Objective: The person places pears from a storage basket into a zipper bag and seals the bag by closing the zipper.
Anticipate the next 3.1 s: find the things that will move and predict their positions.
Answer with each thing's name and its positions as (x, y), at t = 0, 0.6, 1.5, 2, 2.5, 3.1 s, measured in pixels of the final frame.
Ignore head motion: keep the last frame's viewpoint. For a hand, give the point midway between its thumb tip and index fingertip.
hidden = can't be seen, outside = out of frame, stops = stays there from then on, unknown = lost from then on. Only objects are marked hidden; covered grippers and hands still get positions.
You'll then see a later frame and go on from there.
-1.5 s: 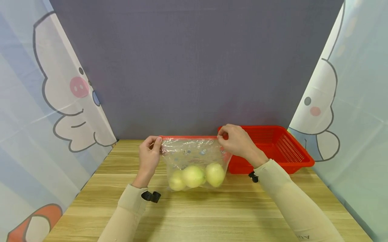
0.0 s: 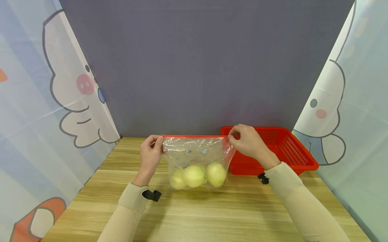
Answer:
clear zipper bag of pears: (198, 163) (198, 162) (198, 172) (201, 187) (197, 179) (196, 153)
left hand: (161, 140) (161, 139) (185, 160) (189, 197) (186, 187) (187, 160)
right hand: (231, 139) (232, 139) (216, 155) (214, 186) (210, 192) (205, 164)

